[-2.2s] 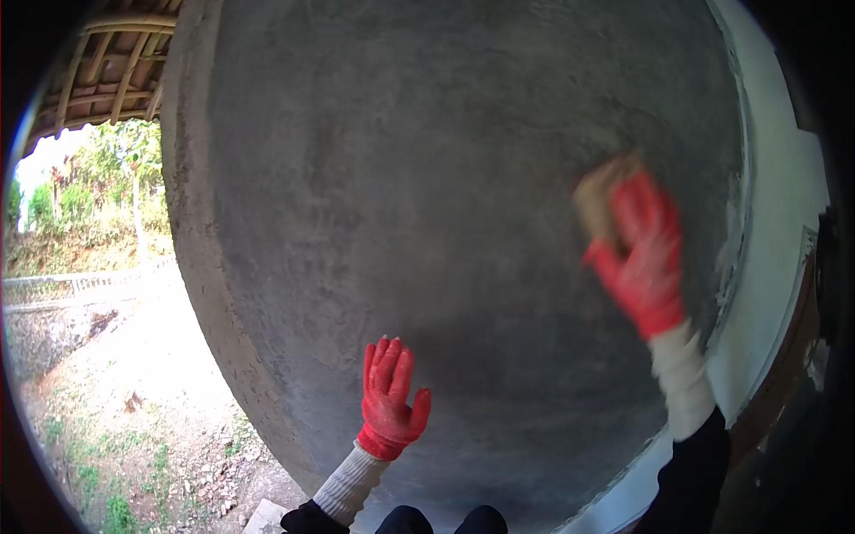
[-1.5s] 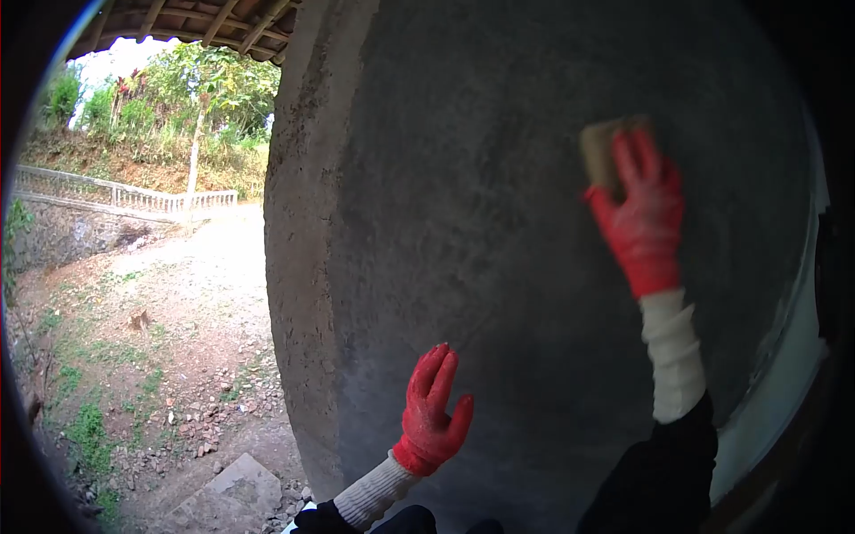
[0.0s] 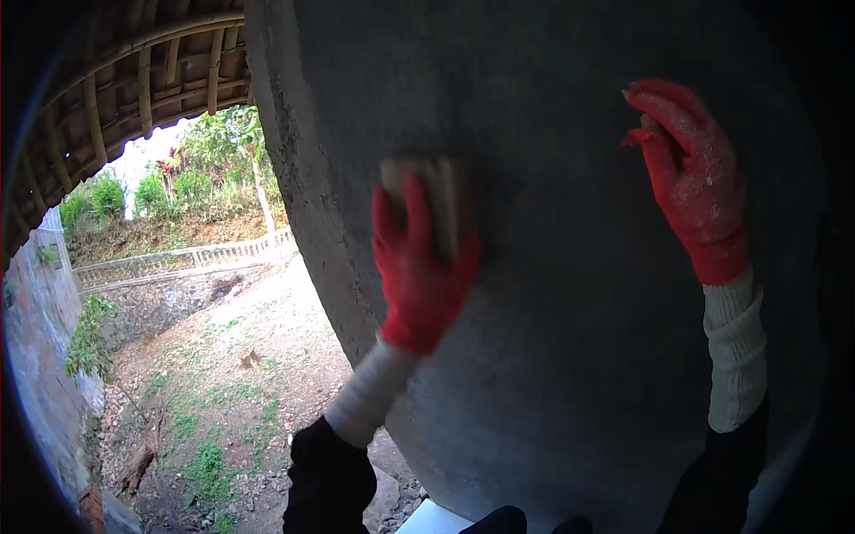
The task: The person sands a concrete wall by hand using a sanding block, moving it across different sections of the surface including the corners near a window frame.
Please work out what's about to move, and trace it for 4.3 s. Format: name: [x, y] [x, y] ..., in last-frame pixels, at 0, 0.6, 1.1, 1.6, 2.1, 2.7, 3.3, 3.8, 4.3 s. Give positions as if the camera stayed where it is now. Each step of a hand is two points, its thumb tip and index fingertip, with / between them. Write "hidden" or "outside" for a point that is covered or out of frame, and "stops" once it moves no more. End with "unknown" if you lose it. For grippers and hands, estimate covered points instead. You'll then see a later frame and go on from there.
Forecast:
brown sanding block: [427, 210] [394, 273] [403, 314] [377, 181] [405, 207] [432, 262] [496, 396] [404, 125] [380, 35]
left hand: [469, 233]/[406, 177] [431, 297]/[377, 259] [432, 332]/[385, 297] [411, 191]/[343, 157] [453, 222]/[376, 180] [478, 277]/[407, 242] [494, 432]/[473, 395] [477, 446]/[474, 446] [485, 450]/[480, 441]
right hand: [644, 121]/[631, 96] [637, 118]/[627, 96] [650, 124]/[638, 100] [645, 127]/[639, 113] [649, 164]/[649, 136] [673, 444]/[673, 426] [501, 419]/[498, 402] [423, 151]/[379, 104] [384, 61]/[334, 26]

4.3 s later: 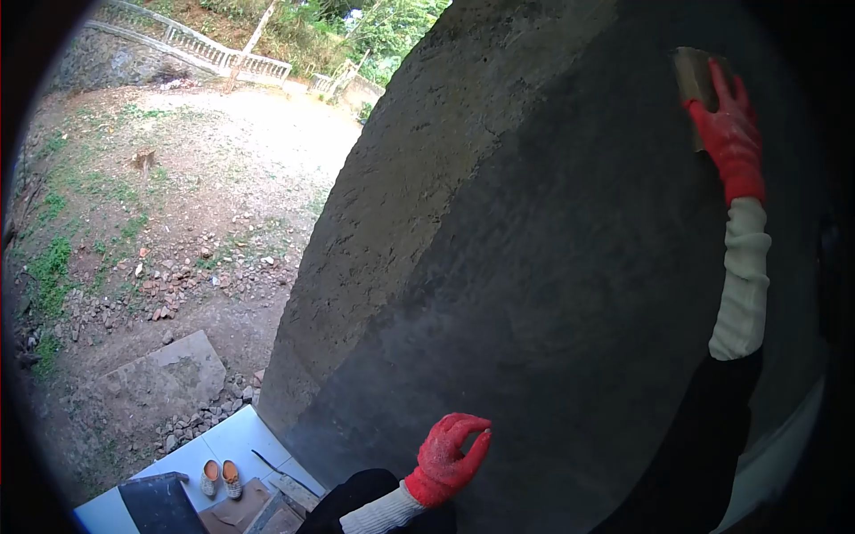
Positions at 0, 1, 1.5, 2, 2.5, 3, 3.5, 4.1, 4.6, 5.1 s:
brown sanding block: [703, 96] [646, 85] [528, 262] [433, 381] [454, 324] [621, 230] [617, 262] [602, 340] [513, 421] [508, 422]
left hand: [486, 430]/[487, 420] [504, 399]/[500, 366] [476, 400]/[472, 362] [391, 444]/[373, 402] [379, 454]/[360, 411] [396, 450]/[380, 409] [404, 462]/[393, 421] [415, 468]/[403, 427] [449, 475]/[446, 436] [494, 483]/[496, 448]
right hand: [678, 97]/[694, 51] [655, 124]/[657, 68] [552, 288]/[529, 237] [432, 382]/[411, 364] [453, 348]/[442, 322] [599, 253]/[625, 223] [579, 291]/[612, 250] [576, 367]/[609, 334] [491, 431]/[513, 421] [494, 427]/[513, 416]

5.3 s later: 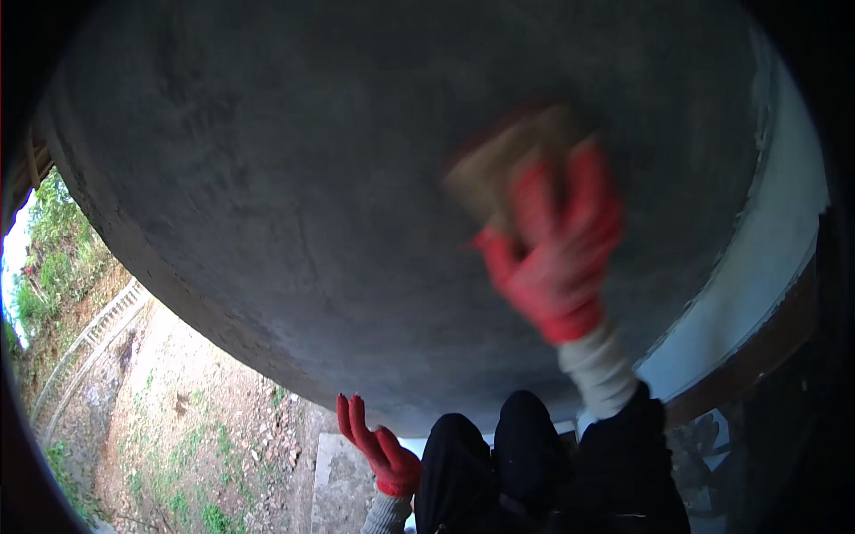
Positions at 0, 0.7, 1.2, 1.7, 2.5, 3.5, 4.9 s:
brown sanding block: [518, 174] hidden hidden hidden hidden [675, 281] [611, 322]
left hand: [379, 427]/[355, 397] [437, 310]/[387, 270] [411, 109]/[353, 42] [399, 101]/[346, 45] [402, 88]/[348, 31] [416, 82]/[373, 26] [397, 95]/[424, 51]

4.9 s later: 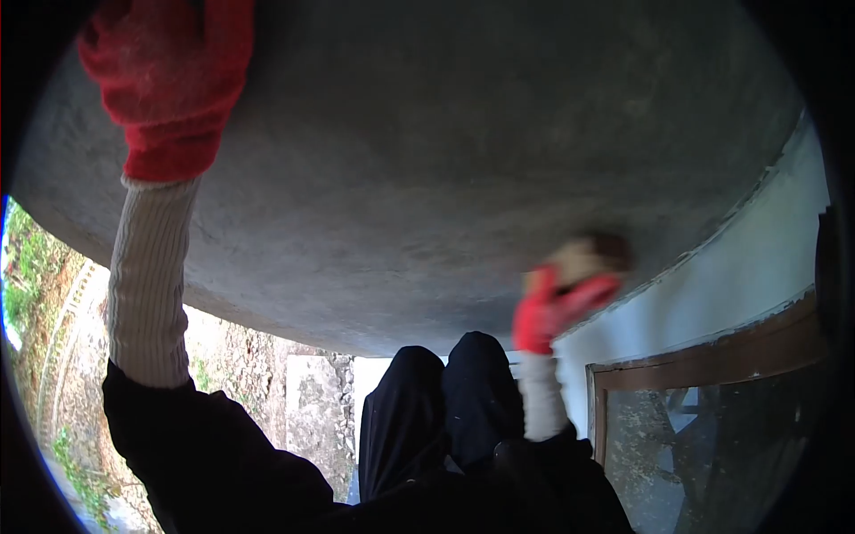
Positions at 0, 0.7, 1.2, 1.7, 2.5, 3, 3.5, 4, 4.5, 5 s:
brown sanding block: [585, 263] [427, 279] [605, 236] [690, 226] [465, 284] [615, 252] [675, 212] [619, 171] [233, 128] [164, 215]
right hand: [548, 260]/[613, 261] [421, 295]/[434, 284] [556, 236]/[630, 232] [691, 207]/[729, 229] [457, 298]/[482, 284] [589, 260]/[651, 272] [649, 200]/[720, 216] [550, 179]/[658, 164] [265, 192]/[183, 172] [204, 239]/[147, 234]

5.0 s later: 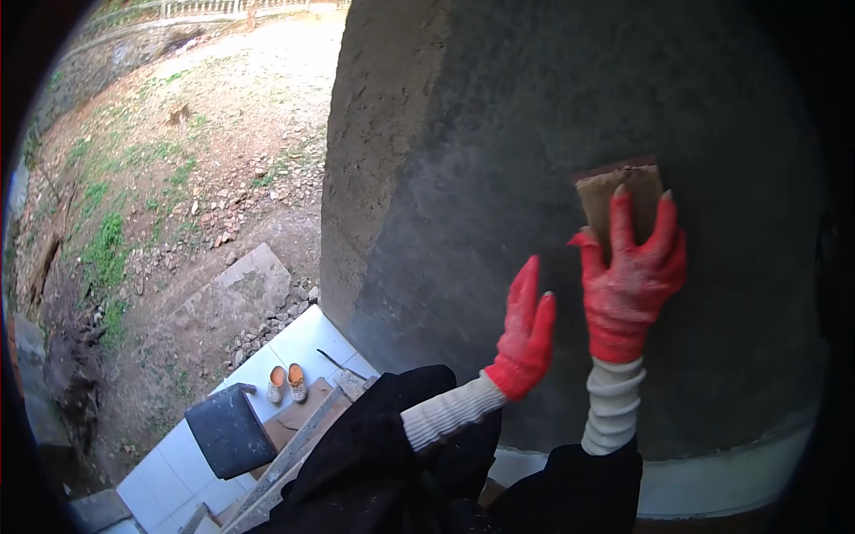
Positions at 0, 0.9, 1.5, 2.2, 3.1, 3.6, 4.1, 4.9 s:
brown sanding block: [623, 210] [474, 250] [430, 215] [429, 231] [561, 262] [483, 208] [423, 199] [540, 199]
left hand: [545, 295]/[527, 258] [498, 272]/[453, 230] [459, 229]/[405, 199] [453, 250]/[409, 214] [566, 298]/[564, 253] [511, 234]/[462, 193] [470, 208]/[411, 189] [554, 234]/[518, 179]
right hand: [590, 234]/[608, 194] [736, 185]/[736, 154] [723, 189]/[716, 159] [727, 188]/[720, 157] [731, 190]/[728, 161] [731, 183]/[731, 157] [723, 180]/[720, 147] [530, 308]/[547, 255]

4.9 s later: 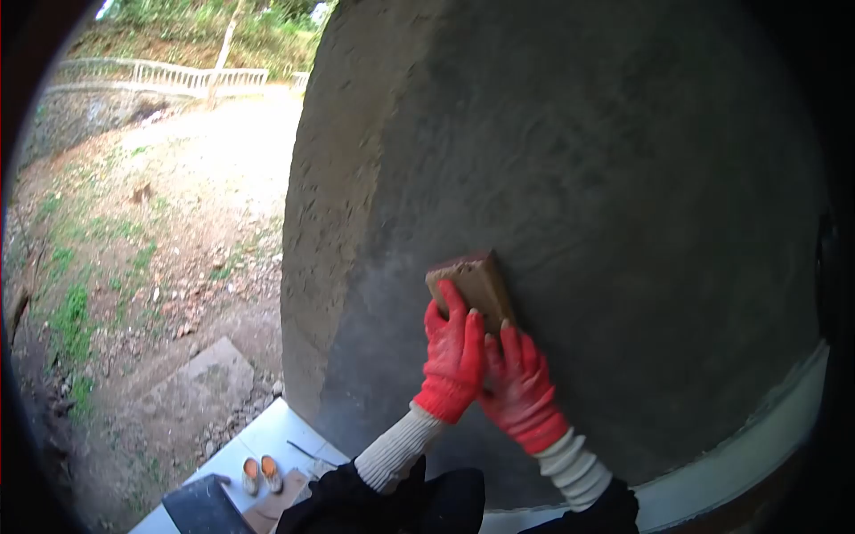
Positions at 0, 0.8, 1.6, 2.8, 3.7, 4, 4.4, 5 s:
brown sanding block: [470, 292] [768, 257] hidden [801, 298] [674, 328] [792, 227] [766, 222] [780, 204]
left hand: [486, 319]/[449, 278] [515, 340]/[511, 294] [711, 239]/[732, 192] [669, 312]/[702, 278] [603, 268]/[625, 220] [604, 227]/[616, 171] unknown
right hand: [477, 383]/[483, 337] [743, 266]/[790, 244] unknown

